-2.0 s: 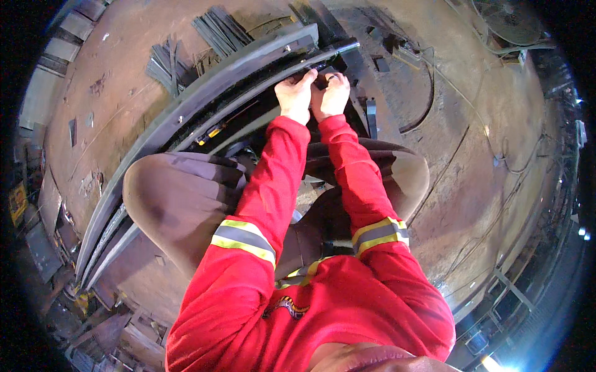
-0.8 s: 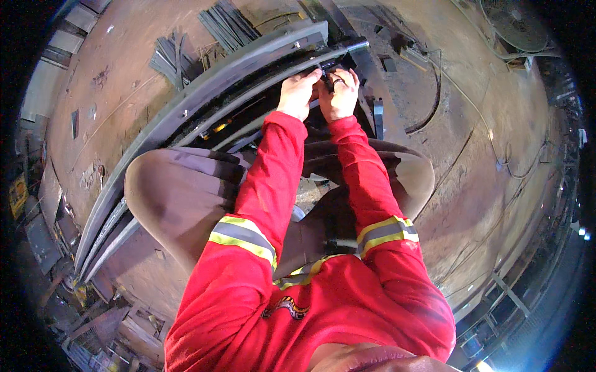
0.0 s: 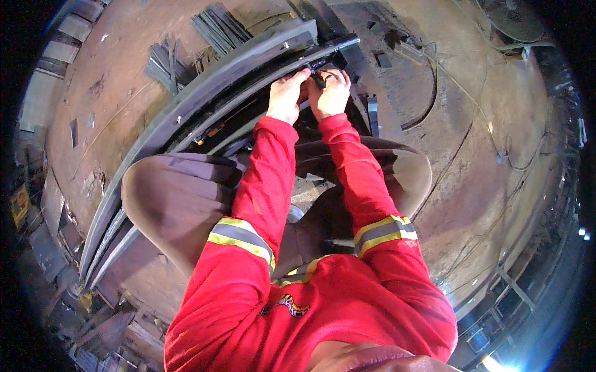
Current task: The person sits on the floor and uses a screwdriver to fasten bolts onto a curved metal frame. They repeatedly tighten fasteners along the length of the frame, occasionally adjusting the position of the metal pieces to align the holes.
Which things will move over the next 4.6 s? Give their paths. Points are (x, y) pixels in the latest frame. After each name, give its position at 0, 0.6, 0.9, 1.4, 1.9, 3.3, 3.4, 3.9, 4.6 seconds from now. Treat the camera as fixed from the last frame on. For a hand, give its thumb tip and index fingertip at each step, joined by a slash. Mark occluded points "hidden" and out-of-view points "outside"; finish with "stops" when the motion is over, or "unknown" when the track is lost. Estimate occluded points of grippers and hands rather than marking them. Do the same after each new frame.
yellow and black screwdriver: (212, 133) (212, 133) (219, 126) (225, 124) (229, 133) (307, 83) (309, 83) (309, 87) (372, 44)
small black metal fitting: (319, 78) (322, 73) (322, 67) (321, 66) (320, 68) (312, 72) (313, 72) (309, 71) hidden
left hand: (309, 71)/(308, 71) (306, 80)/(297, 85) (220, 139)/(219, 124) (221, 128)/(227, 112) (224, 132)/(229, 123) (297, 83)/(297, 73) (298, 84)/(297, 74) (304, 79)/(299, 62) (379, 51)/(381, 42)
right hand: (308, 81)/(316, 75) (310, 73)/(319, 73) (308, 70)/(313, 72) (310, 77)/(320, 63) (309, 76)/(320, 63) (300, 75)/(305, 64) (301, 75)/(305, 64) (300, 75)/(311, 66) (328, 87)/(329, 74)

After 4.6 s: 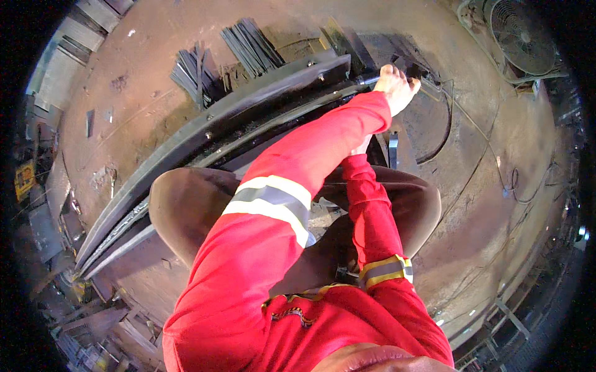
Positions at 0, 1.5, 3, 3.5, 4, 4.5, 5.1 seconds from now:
yellow and black screwdriver: (399, 84) hidden (298, 129) (298, 128) (302, 129) (380, 99) (456, 60)
left hand: (403, 89)/(406, 80) (432, 88)/(427, 88) (301, 134)/(290, 125) (300, 134)/(288, 127) (301, 136)/(293, 125) (406, 98)/(407, 89) (456, 68)/(446, 55)
right hand: (354, 121)/(355, 107) (330, 114)/(337, 109) (344, 103)/(348, 104) (342, 103)/(346, 104) (344, 104)/(347, 105) (338, 114)/(345, 110) (336, 111)/(342, 110)

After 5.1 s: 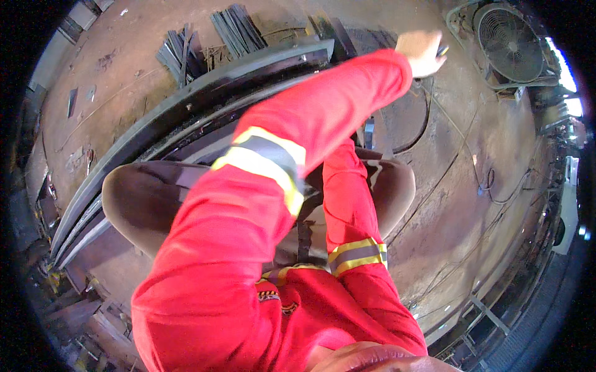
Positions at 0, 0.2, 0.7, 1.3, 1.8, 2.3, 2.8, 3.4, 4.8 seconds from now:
yellow and black screwdriver: (438, 53) (393, 65) (280, 116) (286, 111) (284, 107) (290, 104) hidden hidden (278, 130)
left hand: (437, 61)/(429, 49) (360, 19)/(359, 9) (283, 122)/(284, 110) (288, 117)/(289, 106) (287, 115)/(288, 102) (288, 114)/(295, 93) (381, 77)/(381, 74) (388, 78)/(387, 74) (283, 133)/(274, 129)

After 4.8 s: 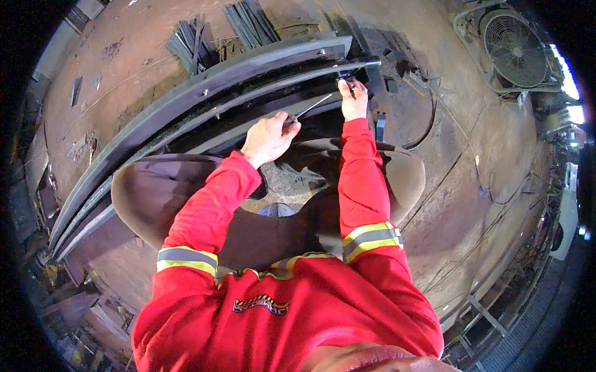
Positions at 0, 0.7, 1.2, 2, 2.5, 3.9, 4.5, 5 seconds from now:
yellow and black screwdriver: (293, 119) (296, 99) (302, 95) hidden hidden (295, 100) (298, 98) (318, 94)
left hand: (299, 122)/(289, 119) (299, 104)/(288, 99) (306, 102)/(296, 96) (406, 83)/(402, 76) (386, 81)/(384, 79) (292, 105)/(292, 100) (292, 100)/(294, 96) (313, 101)/(319, 82)

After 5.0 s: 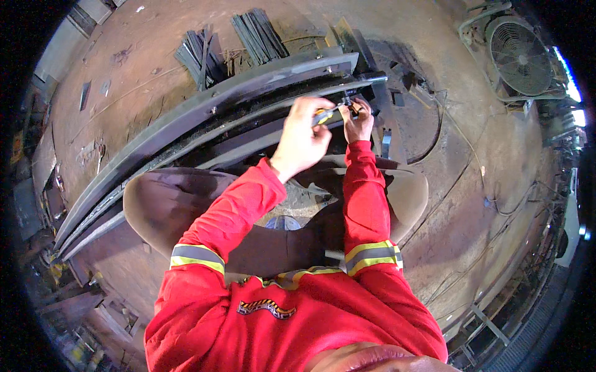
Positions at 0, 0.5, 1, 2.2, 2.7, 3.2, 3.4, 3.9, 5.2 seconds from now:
yellow and black screwdriver: (324, 115) hidden hidden (302, 118) (302, 118) (299, 118) (298, 118) (308, 114) hidden
left hand: (319, 123)/(325, 104) (404, 95)/(403, 88) (411, 93)/(409, 91) (301, 123)/(297, 116) (300, 123)/(298, 115) (298, 124)/(297, 113) (299, 124)/(297, 114) (305, 121)/(304, 106) (411, 94)/(405, 87)

